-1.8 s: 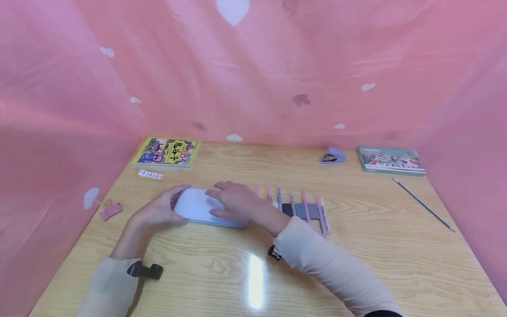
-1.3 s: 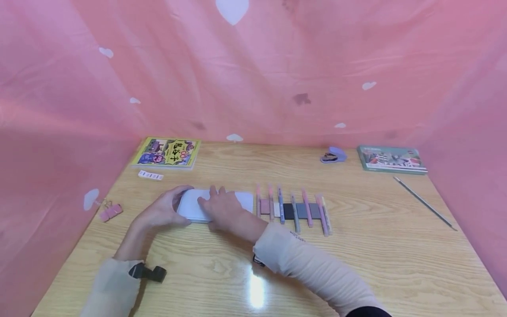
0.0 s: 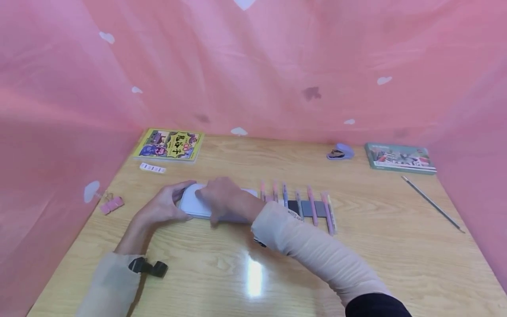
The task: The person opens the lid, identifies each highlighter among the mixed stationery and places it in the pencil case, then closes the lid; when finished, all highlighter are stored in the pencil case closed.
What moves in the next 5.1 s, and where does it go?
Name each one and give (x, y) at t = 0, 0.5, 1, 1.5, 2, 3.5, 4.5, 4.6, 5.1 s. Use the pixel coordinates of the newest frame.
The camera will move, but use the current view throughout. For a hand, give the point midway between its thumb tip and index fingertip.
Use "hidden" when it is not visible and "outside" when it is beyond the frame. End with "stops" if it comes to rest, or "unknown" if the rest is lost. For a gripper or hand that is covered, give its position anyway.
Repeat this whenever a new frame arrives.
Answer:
light blue pencil case: (219, 203) (219, 203) (215, 201) (219, 194) (219, 189) stops
orange highlighter: (263, 195) (263, 195) (263, 195) (263, 195) (263, 195) (262, 203) (234, 161) (223, 162) (204, 178)
right hand: (216, 212) (218, 210) (218, 202) (231, 168) (238, 155) (270, 192) (238, 158) (229, 160) (208, 178)

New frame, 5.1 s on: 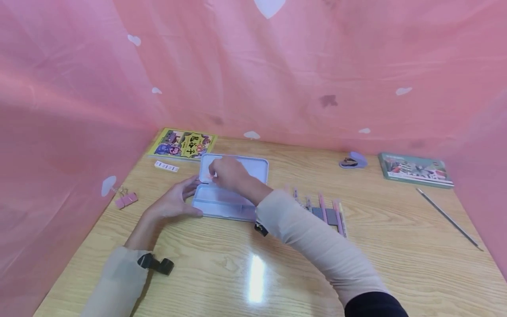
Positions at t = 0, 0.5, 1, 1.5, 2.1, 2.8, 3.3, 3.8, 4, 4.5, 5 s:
orange highlighter: (219, 177) (214, 187) (222, 191) stops
coral pink highlighter: (288, 206) (288, 206) (288, 206) (288, 206) (288, 206) (296, 186) (260, 167) (225, 170) (220, 179) (213, 187) (214, 192)
right hand: (221, 179) (218, 191) (224, 188) (292, 170) (296, 193) (294, 179) (261, 166) (228, 171) (222, 179) (217, 192) (218, 191)

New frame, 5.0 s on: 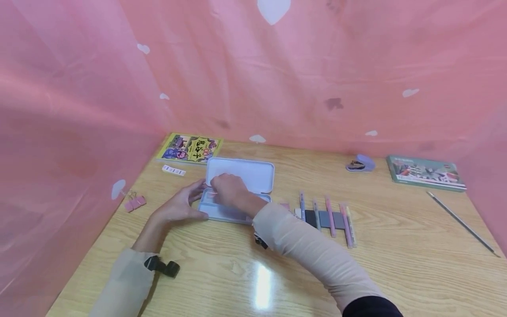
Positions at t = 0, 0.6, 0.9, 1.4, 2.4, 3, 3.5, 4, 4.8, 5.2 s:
blue highlighter: (303, 210) (303, 210) (303, 210) (304, 213) (302, 187) (235, 176) (221, 190) (220, 194) (228, 202) (228, 202)
right hand: (224, 194) (294, 161) (320, 158) (313, 195) (299, 177) (233, 175) (225, 196) (225, 197) (254, 181) (313, 185)

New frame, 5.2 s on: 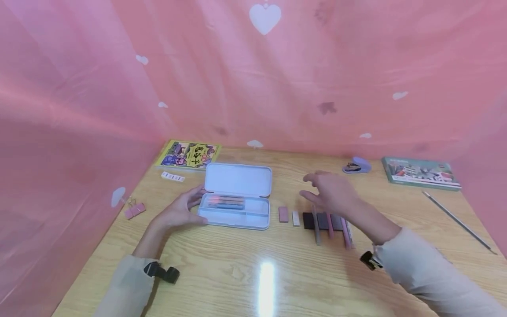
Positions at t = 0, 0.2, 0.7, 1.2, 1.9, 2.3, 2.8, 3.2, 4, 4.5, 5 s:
gray-green highlighter: (316, 226) (316, 226) (316, 227) (316, 224) (302, 196) (245, 192) (217, 200) (217, 205) (225, 207) stops
right hand: (309, 188) (320, 192) (323, 211) (320, 204) (291, 187) (240, 189) (215, 198) (216, 205) (273, 188) (330, 190) (332, 206)

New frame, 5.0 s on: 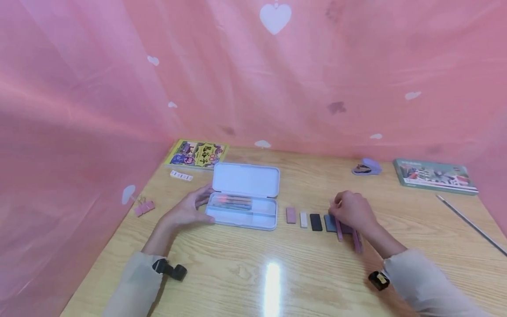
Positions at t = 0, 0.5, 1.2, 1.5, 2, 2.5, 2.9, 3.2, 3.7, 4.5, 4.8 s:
pink highlighter: (338, 225) (342, 210) (249, 181) (228, 186) (226, 194) (226, 195) (234, 198) stops
pink-purple highlighter: (356, 237) (356, 237) (356, 237) (356, 237) (356, 237) (356, 237) (356, 237) (356, 237) (356, 237) (357, 229) (362, 222)
right hand: (341, 208) (340, 193) (250, 179) (230, 184) (230, 197) (229, 199) (240, 182) (295, 170) (357, 181) (362, 217) (364, 207)

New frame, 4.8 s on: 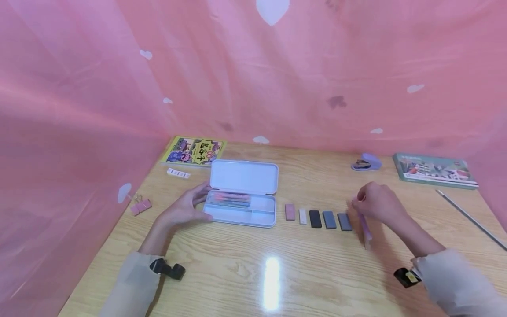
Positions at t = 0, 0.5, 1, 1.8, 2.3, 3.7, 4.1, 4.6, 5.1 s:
pink-purple highlighter: (363, 221) (325, 190) (264, 183) (251, 204) stops
yellow highlighter: (367, 240) (367, 240) (367, 240) (367, 240) (367, 240) (369, 231) (372, 226) (339, 192) (258, 186)
right hand: (363, 204) (320, 181) (258, 179) (248, 204) (252, 195) (372, 221) (374, 217) (343, 189) (265, 183)

